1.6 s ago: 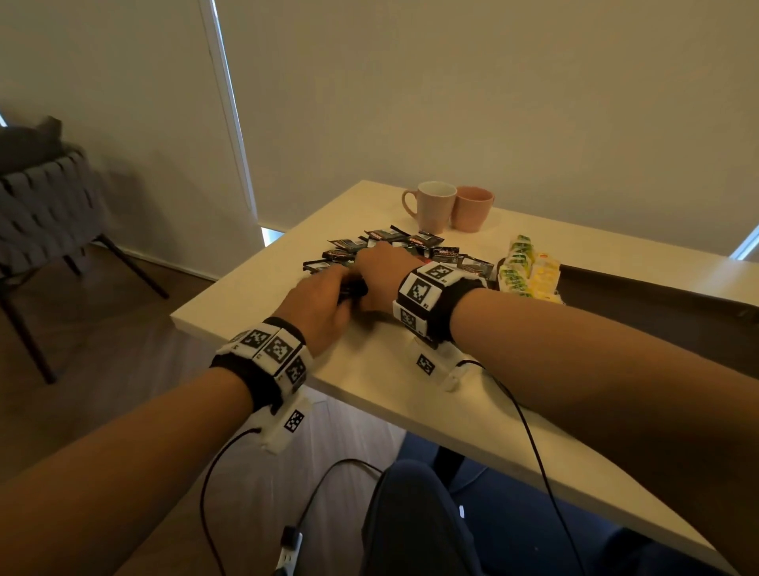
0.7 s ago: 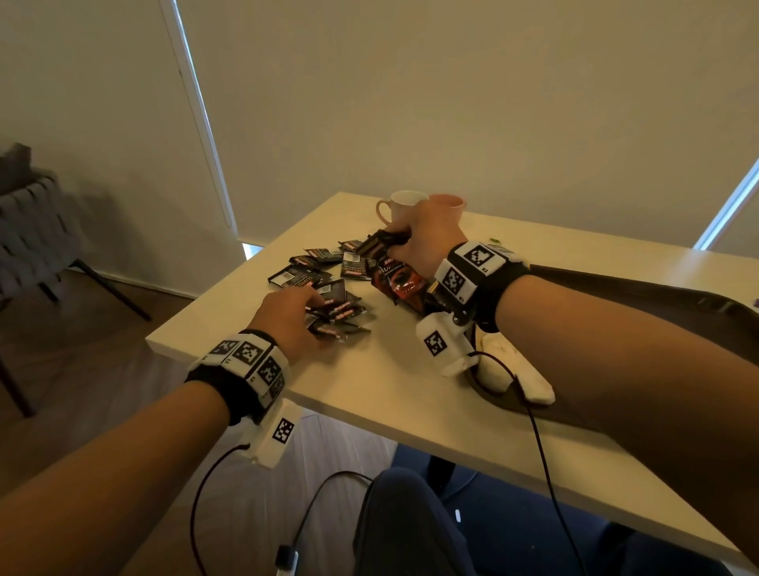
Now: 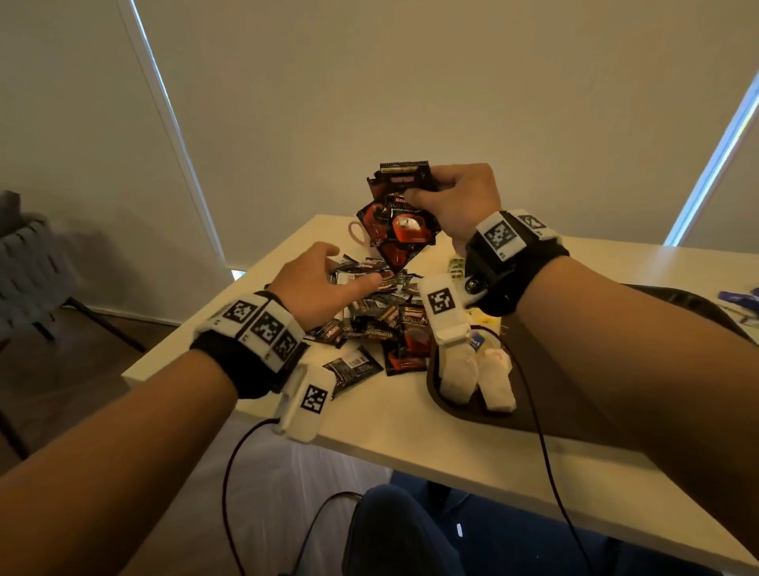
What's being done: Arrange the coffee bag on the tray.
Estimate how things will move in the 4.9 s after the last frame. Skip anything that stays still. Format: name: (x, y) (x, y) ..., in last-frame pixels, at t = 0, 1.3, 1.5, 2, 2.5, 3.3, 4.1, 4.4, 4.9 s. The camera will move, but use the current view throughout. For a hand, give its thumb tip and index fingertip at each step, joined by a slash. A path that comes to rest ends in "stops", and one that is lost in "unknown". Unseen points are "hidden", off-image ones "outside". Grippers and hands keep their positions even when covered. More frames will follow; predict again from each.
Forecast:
bunch of black and red coffee sachets: (397, 217) (511, 240) (486, 232) (461, 236) (463, 237) (466, 246) (439, 212) (423, 209) (426, 209)
small black coffee sachet: hidden (558, 230) (544, 230) (523, 264) (514, 264) (535, 231) stops
pair of black and red coffee sachets: hidden hidden hidden hidden hidden (522, 224) (489, 247) (494, 245) (544, 264)
left hand: (389, 274)/(341, 250) (516, 223)/(515, 222) (488, 221)/(496, 216) (458, 220)/(460, 217) (461, 223)/(466, 219) (464, 231)/(466, 223) (439, 219)/(439, 212) (423, 215)/(415, 210) (425, 216)/(416, 210)
right hand: (406, 196)/(410, 174) (534, 243)/(522, 234) (526, 245)/(519, 231) (524, 277)/(530, 276) (516, 269)/(528, 265) (516, 228)/(519, 221) (486, 252)/(478, 254) (491, 252)/(489, 247) (540, 267)/(549, 254)

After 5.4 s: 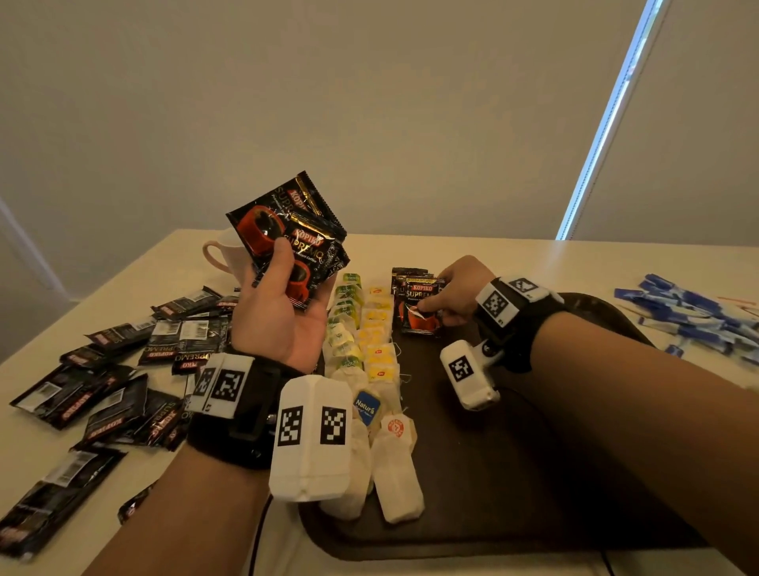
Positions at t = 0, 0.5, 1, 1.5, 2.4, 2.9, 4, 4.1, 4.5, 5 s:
bunch of black and red coffee sachets: (289, 234) (289, 235) (304, 243) (324, 237) (320, 261) (322, 260) (337, 265) (344, 269) (403, 275) (417, 329)
black and red coffee sachet: hidden hidden hidden (369, 263) (379, 271) (437, 311) (415, 330) (415, 330) (415, 330) hidden
left hand: (286, 245)/(282, 231) (284, 246)/(282, 230) (302, 248)/(297, 233) (340, 266)/(343, 246) (344, 278)/(334, 249) (335, 271)/(324, 248) (349, 278)/(345, 256) (361, 281)/(355, 262) (364, 272)/(353, 261) (353, 269)/(346, 260)
right hand: (415, 305)/(434, 292) (418, 304)/(434, 301) (381, 237)/(389, 267) (376, 254)/(379, 245) (380, 266)/(386, 258) (434, 306)/(442, 303) (424, 266)/(443, 281) (404, 240)/(412, 263) (413, 275)/(417, 279) (421, 322)/(438, 324)

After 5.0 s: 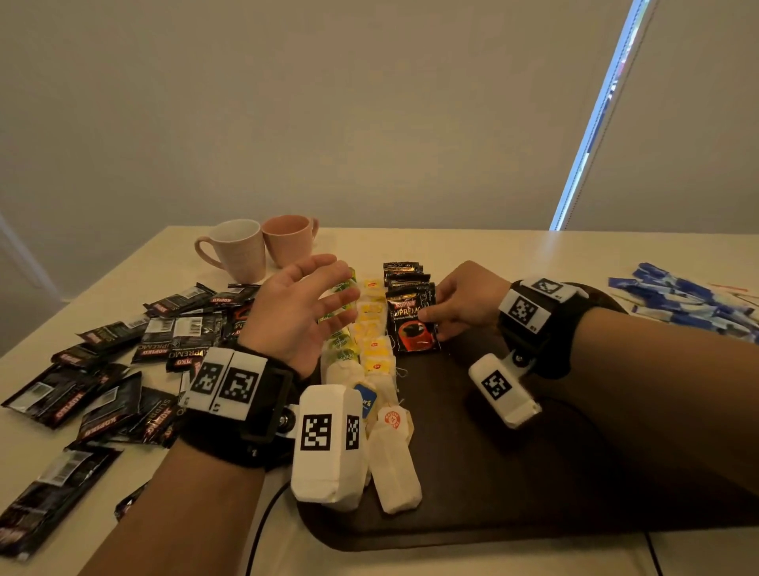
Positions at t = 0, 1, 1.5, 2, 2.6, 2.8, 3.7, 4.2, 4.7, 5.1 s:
bunch of black and red coffee sachets: hidden (288, 408) (281, 412) (289, 381) (288, 379) (280, 352) (293, 331) (335, 272) (384, 281) (379, 309)
black and red coffee sachet: hidden hidden hidden hidden hidden hidden (302, 361) (421, 296) (420, 334) (417, 342)
left hand: (346, 262)/(340, 253) (288, 273)/(284, 271) (265, 460)/(296, 332) (264, 423)/(306, 332) (256, 393)/(286, 350) (238, 364)/(275, 337) (259, 343)/(292, 294) (302, 263)/(340, 228) (354, 267)/(389, 240) (352, 301)/(377, 258)
right hand: (416, 315)/(433, 316) (359, 324)/(367, 341) (337, 354)/(338, 372) (342, 348)/(343, 369) (345, 344)/(346, 367) (348, 344)/(347, 364) (298, 344)/(290, 349) (427, 300)/(422, 287) (434, 339)/(444, 338) (423, 261)/(424, 291)

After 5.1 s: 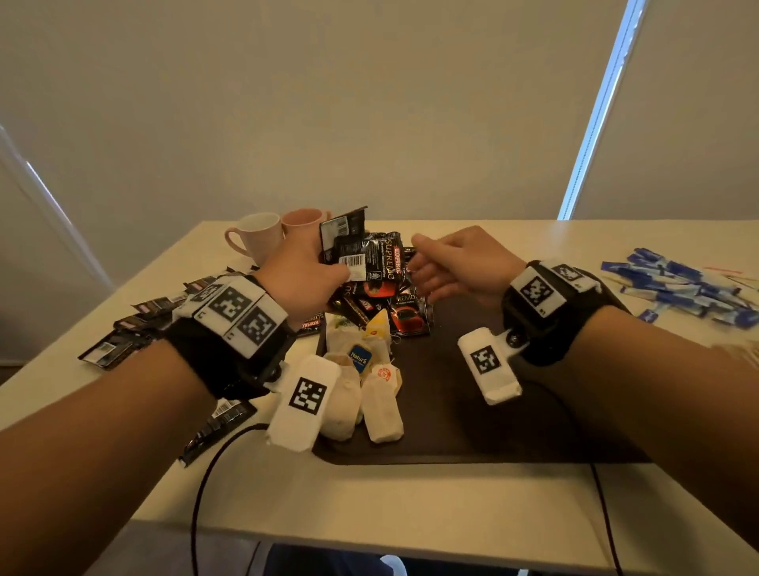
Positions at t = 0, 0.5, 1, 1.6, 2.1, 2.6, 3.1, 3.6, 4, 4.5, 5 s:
bunch of black and red coffee sachets: (362, 271) (364, 288) (341, 278) (330, 276) (333, 278) (338, 279) (333, 277) (328, 276) (330, 277) (340, 283) (344, 281)
black and red coffee sachet: (370, 257) (385, 266) (430, 264) (422, 336) (449, 330) (445, 326) (411, 312) (410, 327) stops
left hand: (348, 272)/(366, 235) (387, 306)/(378, 259) (369, 284)/(332, 255) (336, 290)/(328, 251) (345, 291)/(334, 251) (353, 290)/(336, 256) (342, 290)/(334, 251) (335, 287)/(326, 251) (338, 288)/(328, 252) (349, 295)/(340, 262) (365, 309)/(360, 270)
right hand: (410, 241)/(414, 268) (402, 273)/(397, 274) (438, 275)/(444, 269) (414, 320)/(448, 320) (437, 312)/(432, 305) (445, 307)/(438, 303) (430, 314)/(435, 313) (431, 297)/(441, 304) (434, 302)/(429, 296) (411, 291)/(435, 306) (395, 277)/(398, 267)

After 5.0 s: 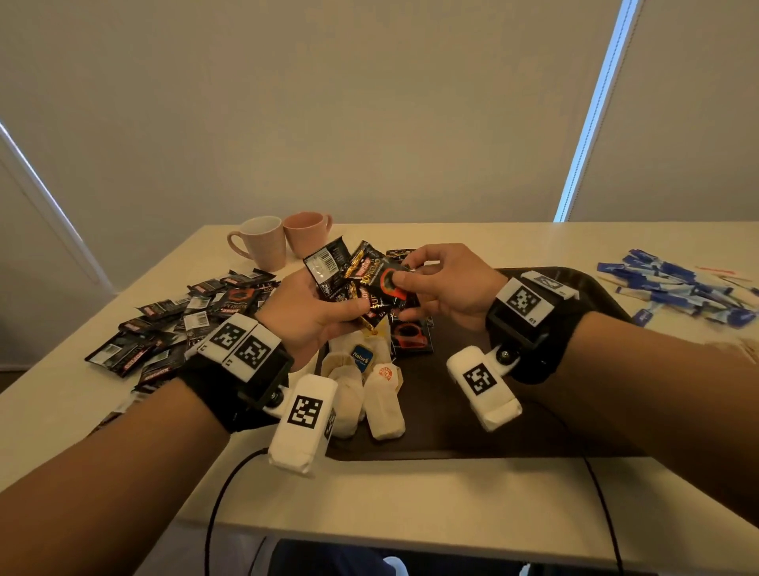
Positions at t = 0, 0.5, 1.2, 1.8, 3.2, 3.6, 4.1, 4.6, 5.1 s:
bunch of black and red coffee sachets: (346, 283) (337, 275) (328, 271) (321, 274) (385, 283) (389, 295) (419, 348) (409, 338) hidden
pair of black and red coffee sachets: (379, 273) (401, 299) (416, 332) (411, 323) (414, 340) (414, 340) hidden hidden hidden
left hand: (367, 309)/(361, 271) (356, 289)/(356, 262) (324, 277)/(318, 250) (317, 280)/(308, 252) (373, 291)/(386, 256) (374, 286)/(370, 268) (344, 278)/(342, 264) (313, 295)/(318, 286) (229, 447)/(234, 353)
right hand: (396, 278)/(399, 269) (418, 301)/(419, 285) (422, 333)/(439, 337) (410, 325)/(427, 330) (393, 282)/(391, 275) (401, 289)/(403, 267) (428, 346)/(435, 342) (415, 334)/(432, 338) (337, 345)/(352, 366)

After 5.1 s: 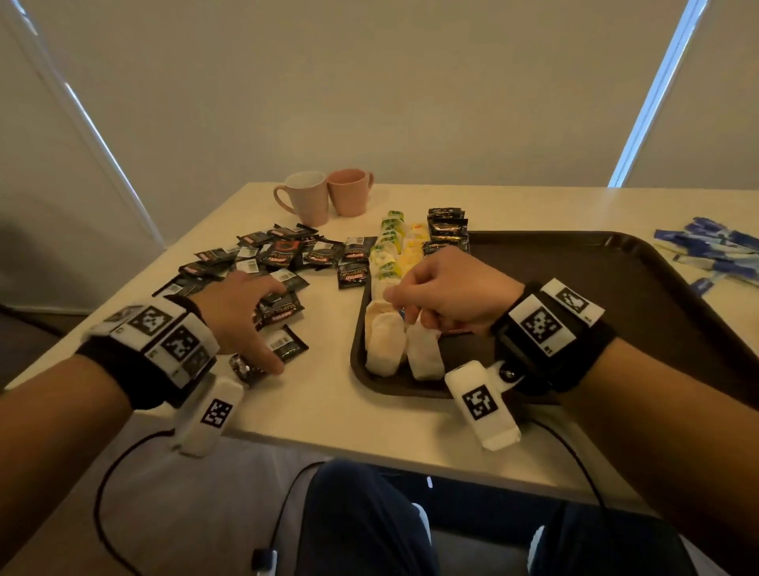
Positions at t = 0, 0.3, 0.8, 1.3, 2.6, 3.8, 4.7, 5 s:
bunch of black and red coffee sachets: (275, 327) (283, 318) (307, 297) (292, 292) (396, 215) (454, 233) (393, 208) (380, 198)
black coffee sachet with barcode: hidden hidden hidden hidden hidden (518, 216) (515, 212) (478, 243)
left hand: (280, 377)/(283, 296) (272, 365)/(287, 289) (305, 327)/(325, 267) (286, 291)/(329, 263) (386, 223)/(399, 164) (453, 236)/(452, 200) (410, 219)/(396, 195) (402, 195)/(379, 184)
right hand: (383, 290)/(396, 310) (346, 300)/(361, 317) (357, 296)/(363, 313) (366, 288)/(370, 304) (408, 244)/(420, 217) (490, 220)/(477, 217) (501, 217)/(492, 220) (467, 261)/(467, 250)

